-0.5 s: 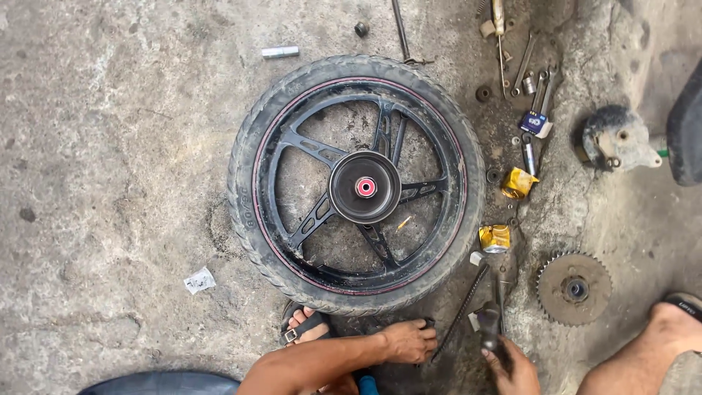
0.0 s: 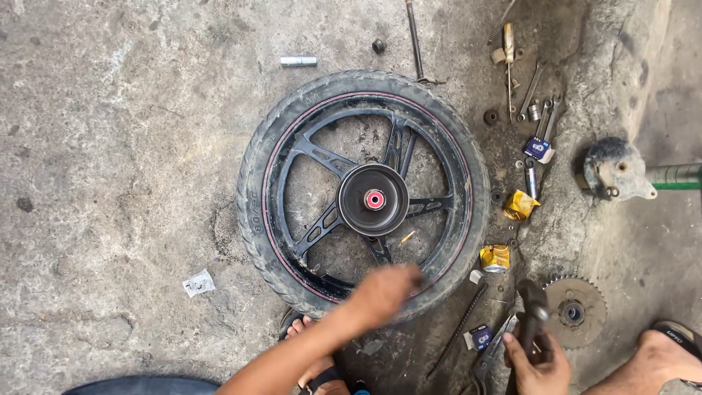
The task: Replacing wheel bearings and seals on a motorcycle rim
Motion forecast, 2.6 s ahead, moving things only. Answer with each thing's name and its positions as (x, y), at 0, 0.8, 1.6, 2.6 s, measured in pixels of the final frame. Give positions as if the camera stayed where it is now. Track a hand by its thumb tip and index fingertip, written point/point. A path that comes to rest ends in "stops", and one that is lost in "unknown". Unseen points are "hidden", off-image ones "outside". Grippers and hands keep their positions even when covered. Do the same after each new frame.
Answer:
ball-peen hammer: (528, 327) (457, 256) (426, 216) (441, 221)
small metal socket: (417, 282) (386, 198) hidden (385, 196)
left hand: (412, 284)/(419, 275) (385, 204)/(390, 187) stops
right hand: (510, 341)/(521, 326) (453, 268)/(454, 245) (425, 230)/(432, 201) (433, 238)/(443, 210)

